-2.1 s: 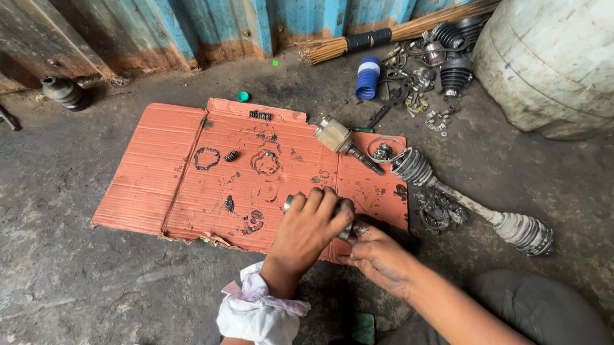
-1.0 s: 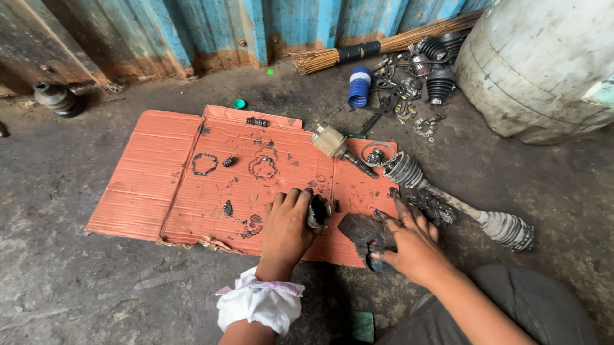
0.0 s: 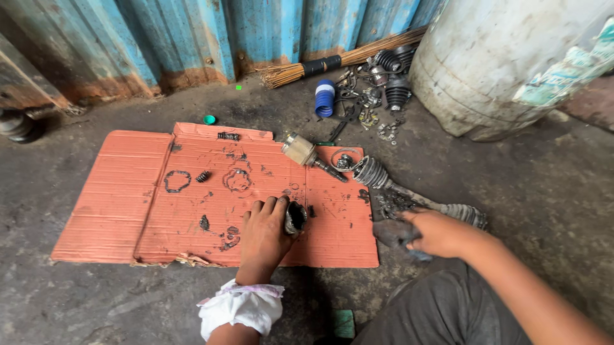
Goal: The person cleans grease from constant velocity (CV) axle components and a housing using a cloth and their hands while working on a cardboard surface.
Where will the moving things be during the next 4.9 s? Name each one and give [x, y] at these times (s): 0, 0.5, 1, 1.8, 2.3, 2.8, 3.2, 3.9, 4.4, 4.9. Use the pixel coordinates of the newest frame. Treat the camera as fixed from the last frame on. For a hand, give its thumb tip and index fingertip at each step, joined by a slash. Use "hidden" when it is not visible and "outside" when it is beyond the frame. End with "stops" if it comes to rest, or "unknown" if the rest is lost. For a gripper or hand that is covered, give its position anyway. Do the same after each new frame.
metal CV joint housing cup: [292, 218] [296, 220] [295, 224] [297, 221] [298, 224] [291, 217] [298, 223] [292, 224] [312, 231] [315, 234]
dark grey greasy rag: [398, 236] [409, 243] [409, 243] [411, 241] [386, 257] [381, 250] stops
left hand: [296, 231]/[286, 198] [298, 234]/[290, 203] [297, 236]/[291, 204] [299, 233]/[293, 203] [298, 232]/[295, 207] [289, 229]/[286, 201] [295, 246]/[309, 213] [294, 249]/[303, 212] [307, 252]/[317, 220] [309, 253]/[319, 220]
right hand: [413, 247]/[398, 213] [423, 227]/[404, 208] [408, 225]/[403, 219] [420, 249]/[421, 220] [396, 269]/[386, 244] [325, 224]/[323, 211] [334, 208]/[327, 199] [336, 217]/[313, 211] [344, 227]/[310, 225] [342, 231]/[314, 229]

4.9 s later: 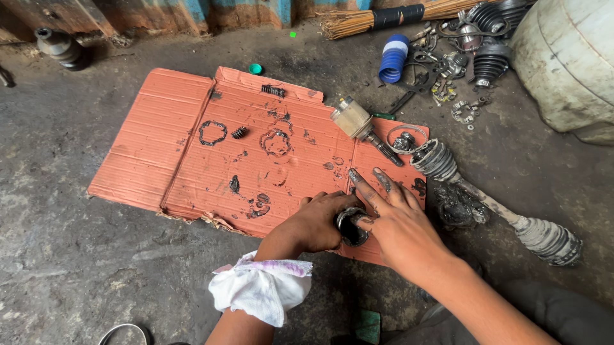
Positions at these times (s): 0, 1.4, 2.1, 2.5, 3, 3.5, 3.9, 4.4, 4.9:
metal CV joint housing cup: [351, 225] [353, 219] [340, 199] [330, 190] [332, 198] [308, 180] [313, 182] [340, 219] [323, 232]
left hand: [341, 245]/[359, 210] [341, 228]/[355, 203] [360, 206]/[373, 185] [321, 202]/[324, 167] [321, 211]/[330, 178] [314, 191]/[300, 163] [319, 199]/[306, 163] [338, 236]/[338, 197] [419, 263]/[425, 251]
right hand: [385, 231]/[352, 220] [400, 244]/[366, 223] [376, 243]/[354, 215] [409, 215]/[395, 201] [457, 240]/[479, 205] [459, 221]/[462, 208] [478, 159]/[403, 164] [524, 138]/[426, 138] [544, 134]/[452, 123]

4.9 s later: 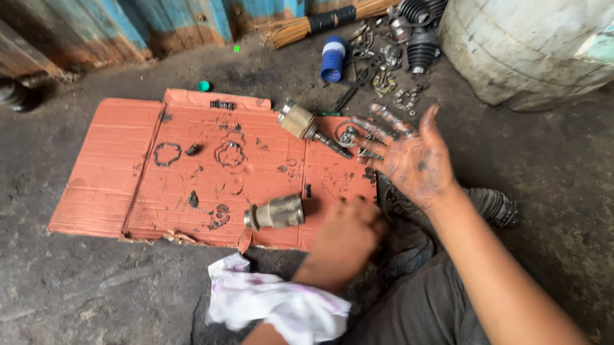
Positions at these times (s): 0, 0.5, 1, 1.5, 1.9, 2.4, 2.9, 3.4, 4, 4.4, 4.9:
dark grey greasy rag: [406, 247] [399, 255] [349, 289] [298, 322] [305, 309] [312, 267] [324, 205] [360, 191] [327, 186] [312, 184] [332, 174]
left hand: [367, 240]/[372, 228] [389, 244]/[378, 239] [314, 332]/[314, 322] [232, 309]/[236, 297] [299, 306]/[304, 297] [399, 340]/[406, 332] [319, 143]/[315, 165] [356, 193]/[338, 152] [329, 175]/[297, 158] [313, 175]/[278, 164] [339, 174]/[307, 149]
right hand: [438, 105]/[370, 107] [437, 102]/[374, 107] [429, 108]/[379, 113] [421, 110]/[380, 115] [423, 107]/[374, 114] [419, 109]/[369, 118] [415, 124]/[358, 132] [421, 142]/[342, 148] [366, 158]/[305, 165] [345, 161]/[296, 174] [372, 145]/[301, 155]

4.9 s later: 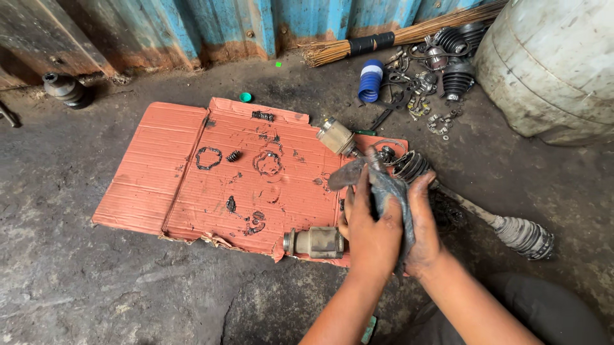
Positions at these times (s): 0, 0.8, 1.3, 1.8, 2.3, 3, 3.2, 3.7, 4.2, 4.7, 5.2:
dark grey greasy rag: [384, 196] [356, 202] [362, 224] [378, 181] [290, 151] [350, 170] [382, 174] [380, 240] [298, 182] [327, 200] [361, 181]
left hand: [391, 197]/[359, 170] [342, 186]/[324, 172] [335, 178]/[348, 163] [369, 183]/[367, 156] [252, 141]/[286, 152] [325, 153]/[354, 159] [368, 173]/[371, 141] [353, 190]/[359, 190] [247, 150]/[293, 146] [300, 165]/[297, 159] [360, 185]/[350, 163]
right hand: [432, 173]/[356, 177] [359, 243]/[357, 254] [428, 228]/[348, 217] [389, 211]/[380, 195] [495, 167]/[421, 158] [478, 176]/[439, 180] [498, 164]/[429, 174] [368, 197]/[384, 143] [404, 242]/[369, 197] [340, 277]/[360, 257] [373, 237]/[377, 219]

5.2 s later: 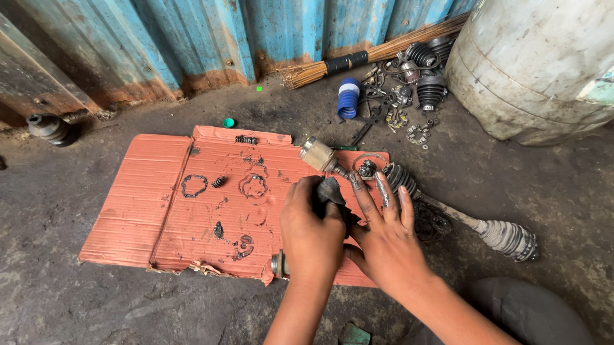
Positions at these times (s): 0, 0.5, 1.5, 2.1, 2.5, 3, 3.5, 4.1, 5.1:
dark grey greasy rag: [331, 199] [335, 203] [350, 232] [353, 239] [340, 225] [326, 209] [315, 191] [287, 217] [331, 208]
left hand: [331, 203]/[320, 184] [334, 207]/[326, 190] [351, 248]/[330, 216] [331, 226]/[320, 212] [327, 223]/[319, 213] [320, 219]/[312, 216] [314, 206]/[304, 197] [260, 185]/[251, 174] [330, 196]/[312, 173]
right hand: [352, 252]/[355, 234] [352, 255]/[360, 245] [364, 267]/[357, 260] [360, 258]/[368, 254] [348, 253]/[350, 235] [345, 260]/[357, 254] [335, 266]/[338, 252] [357, 231]/[357, 183] [360, 224]/[352, 193]

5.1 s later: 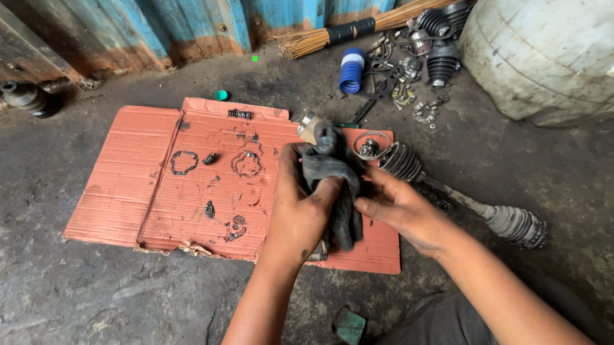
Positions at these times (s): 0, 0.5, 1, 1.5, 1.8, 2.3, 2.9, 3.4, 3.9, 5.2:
metal CV joint housing cup: [319, 249] [319, 249] [319, 249] [319, 249] [319, 249] [319, 249] [313, 241] [277, 270] [272, 324] [297, 330]
dark grey greasy rag: [332, 187] [403, 172] [374, 169] [346, 191] [349, 206] [379, 204] [398, 184] [316, 230] [295, 274] [311, 269]
left hand: [331, 173]/[312, 147] [308, 171]/[299, 160] [370, 204]/[371, 182] [313, 153]/[319, 156] [335, 160]/[328, 167] [288, 141]/[282, 153] [311, 261]/[306, 229] [277, 295]/[287, 238] outside/[269, 320] outside/[298, 320]
right hand: [363, 204]/[355, 171] [444, 142]/[402, 149] [392, 177]/[380, 149] [386, 184]/[374, 167] [366, 220]/[364, 171] [430, 158]/[392, 167] [436, 150]/[422, 158] [348, 264]/[323, 240] [323, 331]/[321, 317] [349, 340]/[342, 329]

